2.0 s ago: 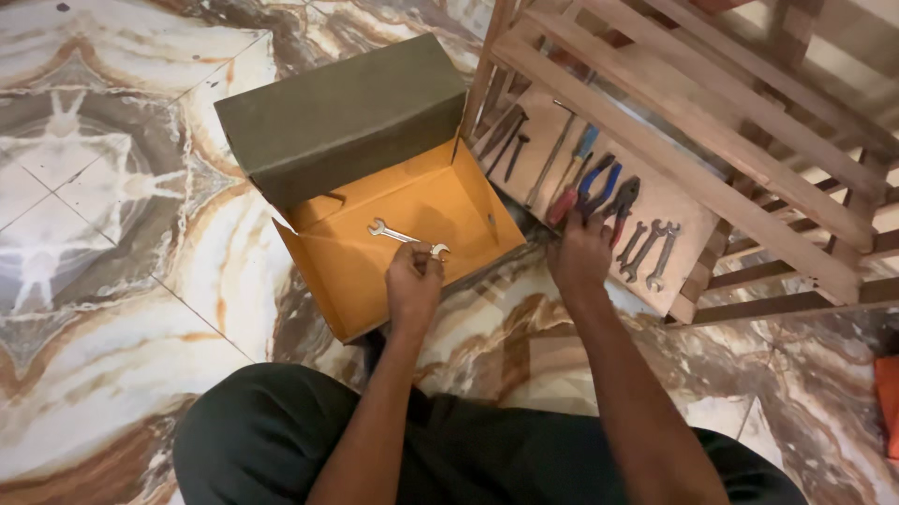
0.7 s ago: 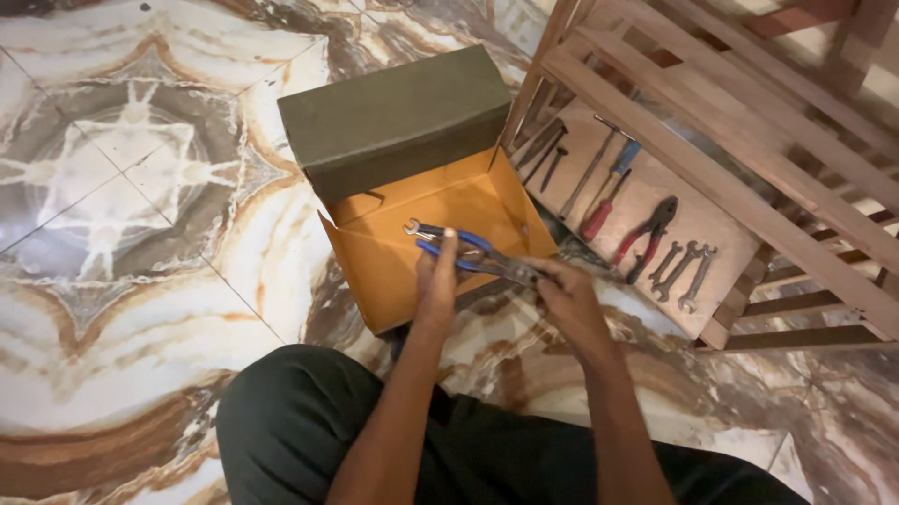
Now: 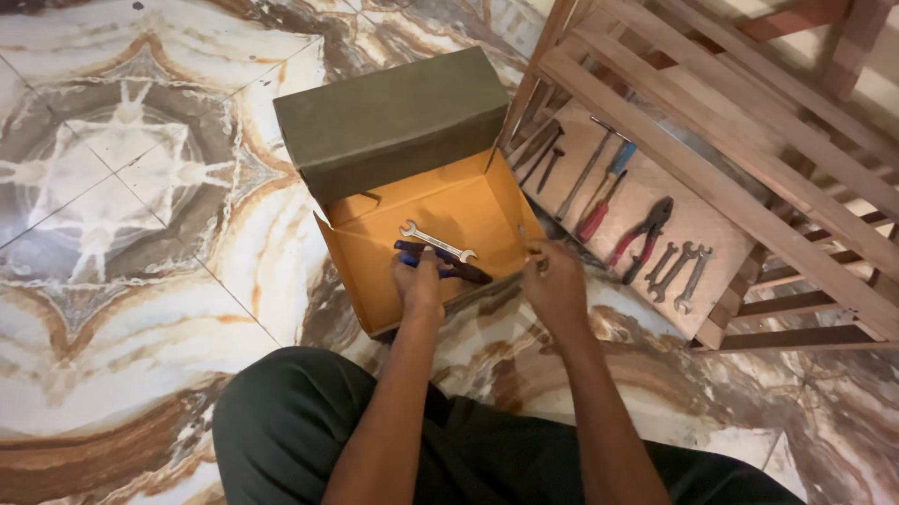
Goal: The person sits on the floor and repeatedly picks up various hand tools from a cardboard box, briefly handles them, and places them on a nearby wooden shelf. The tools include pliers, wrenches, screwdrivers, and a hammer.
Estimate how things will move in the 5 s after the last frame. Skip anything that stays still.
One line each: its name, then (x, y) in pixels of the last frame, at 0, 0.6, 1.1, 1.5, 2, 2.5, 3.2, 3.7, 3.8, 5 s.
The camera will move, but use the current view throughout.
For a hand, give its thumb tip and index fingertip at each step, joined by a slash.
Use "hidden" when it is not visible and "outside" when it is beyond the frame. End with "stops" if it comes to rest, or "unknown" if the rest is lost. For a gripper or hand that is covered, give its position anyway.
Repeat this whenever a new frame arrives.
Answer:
blue-handled pliers: (442, 262) (405, 272) stops
dark metal chisel: (535, 143) (535, 143) (530, 136) (525, 150) (485, 232) (456, 249) (465, 263) hidden hidden hidden
red-handled pliers: (646, 233) (646, 233) (646, 233) (646, 233) (646, 233) (646, 233) (646, 233) (654, 221) (654, 221) (471, 275)
left hand: (430, 246)/(424, 248) (462, 250)/(463, 245) (467, 248)/(465, 239) (465, 248)/(463, 237) (457, 238)/(453, 235) (436, 249)/(434, 235) (444, 249)/(444, 240) (486, 247)/(481, 242) (487, 247)/(482, 244) (440, 232)/(435, 227)
right hand: (530, 260)/(529, 242) (540, 181)/(539, 165) (543, 165)/(526, 131) (546, 157)/(536, 130) (502, 220)/(500, 214) (478, 261)/(472, 246) (491, 241)/(489, 234) (626, 243)/(648, 233) (620, 241)/(660, 228) (470, 274)/(468, 281)

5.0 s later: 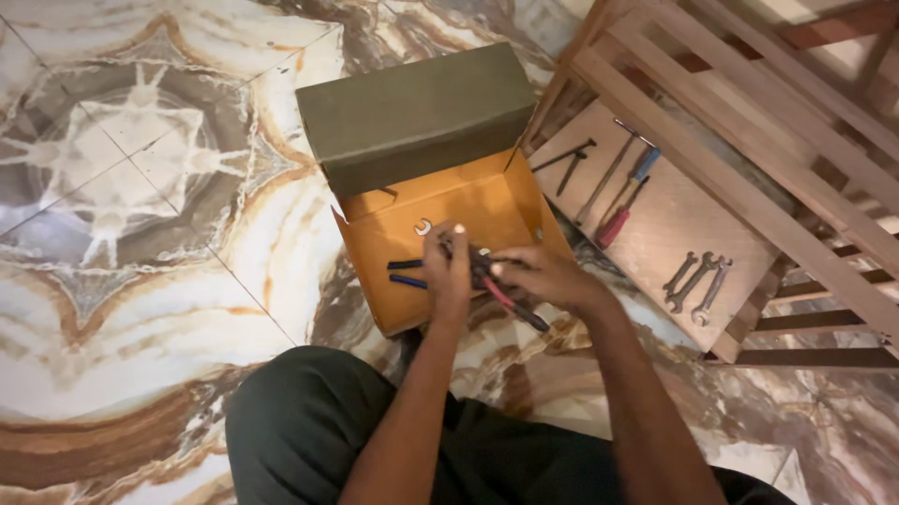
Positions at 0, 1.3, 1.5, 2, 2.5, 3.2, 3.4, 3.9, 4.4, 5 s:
large silver wrench: (712, 290) (712, 290) (712, 290) (723, 280) (718, 287) (514, 254) (499, 249) (487, 261) (493, 283) (493, 283)
left hand: (460, 230)/(455, 225) (473, 232)/(476, 229) (478, 232)/(480, 230) (477, 230)/(480, 228) (478, 233)/(479, 230) (478, 234)/(478, 231) (459, 231)/(461, 236) (464, 241)/(461, 236) (475, 236)/(475, 233) (474, 231)/(474, 228)
right hand: (491, 276)/(487, 283) (610, 240)/(610, 230) (699, 289)/(717, 283) (706, 303)/(717, 308) (702, 329)/(701, 331) (528, 261)/(528, 245) (515, 246)/(513, 241) (500, 249)/(496, 242) (574, 200)/(576, 195) (563, 177)/(574, 179)

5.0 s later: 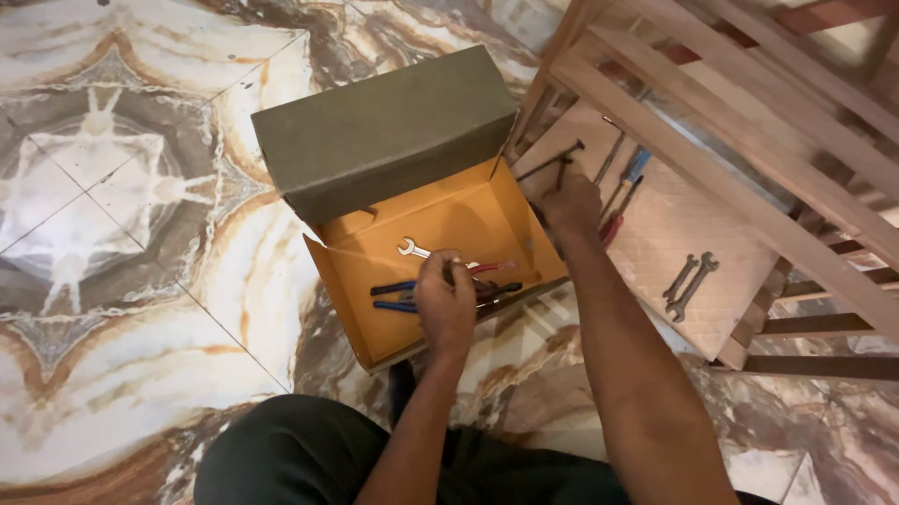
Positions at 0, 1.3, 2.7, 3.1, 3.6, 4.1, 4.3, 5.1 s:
short black bolt: (562, 173) (456, 282) hidden hidden (404, 319) stops
red-handled screwdriver: (617, 220) (617, 220) (493, 278) (484, 278) stops
medium silver wrench: (692, 286) (692, 286) (692, 286) (692, 286) (692, 286) (700, 278) (702, 277) (722, 306)
left hand: (457, 262)/(457, 258) (445, 272)/(441, 265) (430, 261)/(430, 245) (423, 264)/(439, 258) (438, 256)/(452, 259) (460, 258)/(475, 270) (461, 258)/(476, 270) (455, 258)/(469, 277)
right hand: (549, 190)/(561, 191) (475, 289)/(469, 280) (510, 290)/(511, 277) (499, 278)/(504, 274) (609, 278)/(612, 265) (661, 325)/(688, 298) (660, 319)/(694, 295) (753, 321)/(758, 316)

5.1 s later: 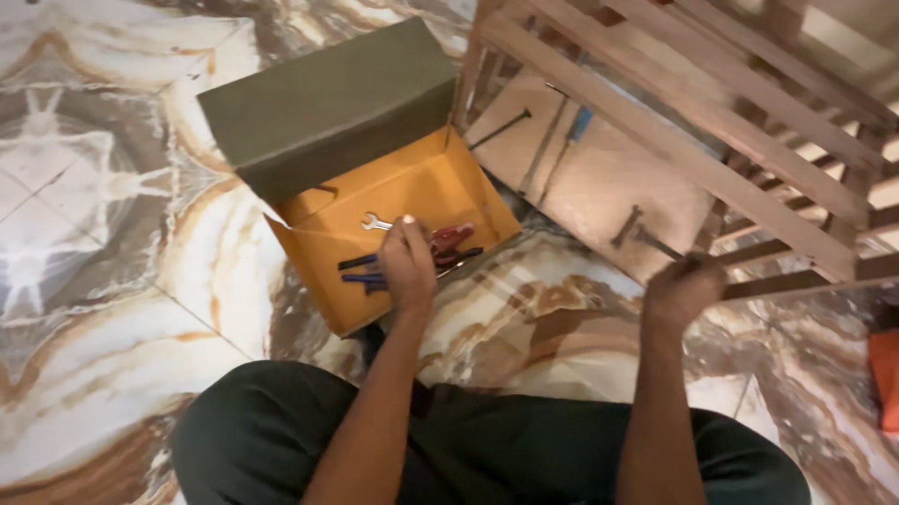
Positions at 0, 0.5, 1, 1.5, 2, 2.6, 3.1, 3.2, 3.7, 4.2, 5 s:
medium silver wrench: (663, 248) (472, 240) (442, 241) (443, 250) (443, 250) (443, 250) (443, 250) (443, 250) hidden hidden hidden
blue-handled screwdriver: (573, 136) (573, 136) (573, 136) (573, 136) (569, 139) (553, 180) (396, 217) (391, 228) (410, 240) (360, 232) (360, 232)
long black bolt: (500, 130) (500, 130) (500, 130) (500, 130) (500, 130) (500, 130) (500, 130) (500, 130) (500, 130) (497, 132) (514, 145)
left hand: (408, 216)/(424, 235) (418, 222)/(428, 242) (415, 226)/(412, 227) (418, 227)/(417, 228) (417, 223)/(417, 225) (413, 224)/(417, 231) (385, 232)/(335, 220) (386, 228)/(334, 215) (389, 230)/(345, 214) (396, 227)/(394, 218) (397, 223)/(403, 223)
right hand: (688, 255)/(691, 250) (499, 233)/(498, 219) (462, 229)/(461, 223) (543, 204)/(547, 196) (542, 189)/(561, 185) (543, 237)/(532, 240) (458, 239)/(462, 233) (463, 241)/(461, 234) (465, 233)/(466, 227) (491, 156)/(482, 134) (507, 136)/(511, 126)

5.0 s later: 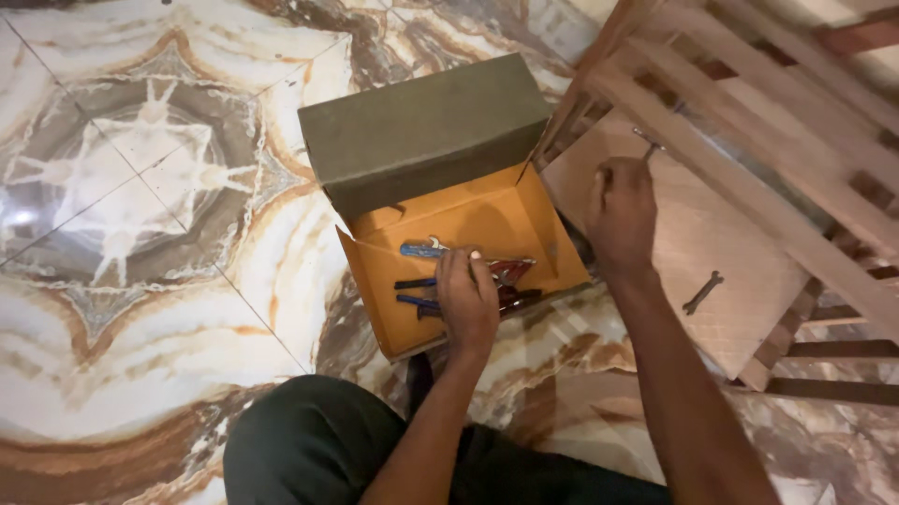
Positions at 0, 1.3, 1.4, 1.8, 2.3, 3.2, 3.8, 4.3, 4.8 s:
T-handle socket wrench: (648, 151) (648, 151) (649, 187) (639, 185) (641, 185) (515, 293) (469, 289) stops
left hand: (476, 254)/(479, 253) (481, 267)/(479, 254) (482, 265)/(482, 256) (484, 265)/(482, 256) (483, 262)/(483, 253) (482, 262)/(449, 234) (500, 262)/(500, 263) (508, 256)/(504, 264) (503, 255)/(499, 264)
right hand: (599, 179)/(607, 169) (606, 225)/(615, 223) (595, 222)/(612, 228) (608, 223)/(628, 229) (603, 228)/(620, 234) (549, 299)/(537, 287) (592, 287)/(588, 271) (671, 302)/(700, 283) (689, 316)/(694, 305)

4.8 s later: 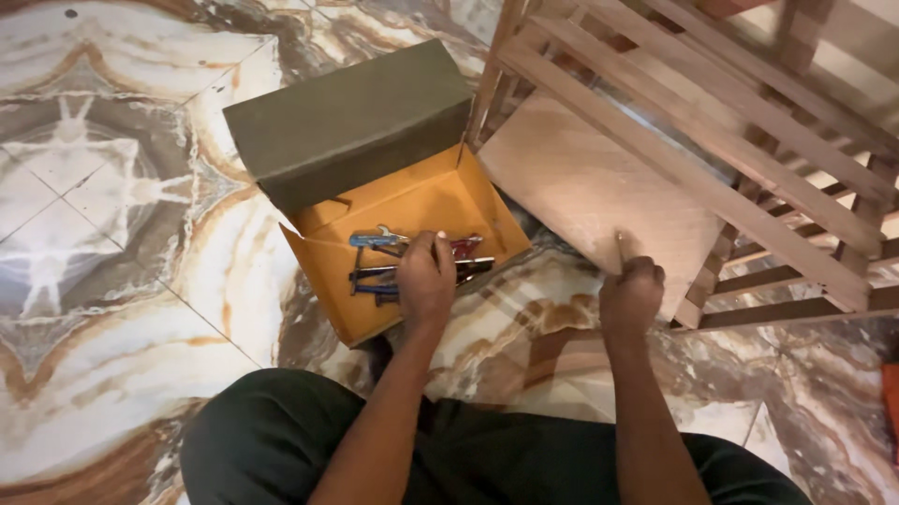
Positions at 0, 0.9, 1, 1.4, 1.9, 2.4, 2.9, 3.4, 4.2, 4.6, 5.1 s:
red-handled screwdriver: (461, 250) (461, 250) (461, 250) hidden hidden hidden hidden (473, 243) (530, 342) (539, 335) (543, 332)
blue-handled screwdriver: (384, 241) (384, 241) (384, 241) (384, 241) (384, 241) (408, 221) (436, 193) stops
T-handle socket wrench: (421, 267) (421, 267) (421, 267) (421, 267) (421, 267) (428, 243) (441, 236) stops
small dark wrench: (622, 252) (460, 253) (459, 249) hidden hidden hidden hidden hidden hidden hidden hidden
left hand: (441, 233)/(440, 243) (438, 239)/(435, 246) (437, 238)/(434, 243) (418, 238)/(421, 239) (417, 235)/(420, 237) (419, 234)/(423, 239) (411, 236)/(382, 214) (411, 235)/(423, 238) (469, 267)/(476, 278) (535, 370)/(522, 358) (531, 364)/(524, 355)
right hand: (623, 275)/(627, 265) (476, 250)/(472, 242) (469, 252)/(467, 244) (435, 269)/(433, 249) (433, 270)/(435, 257) (437, 256)/(435, 240) (443, 226)/(444, 221) (526, 215)/(503, 225) (565, 293)/(555, 314) (556, 303)/(557, 318) (534, 337)/(546, 337)

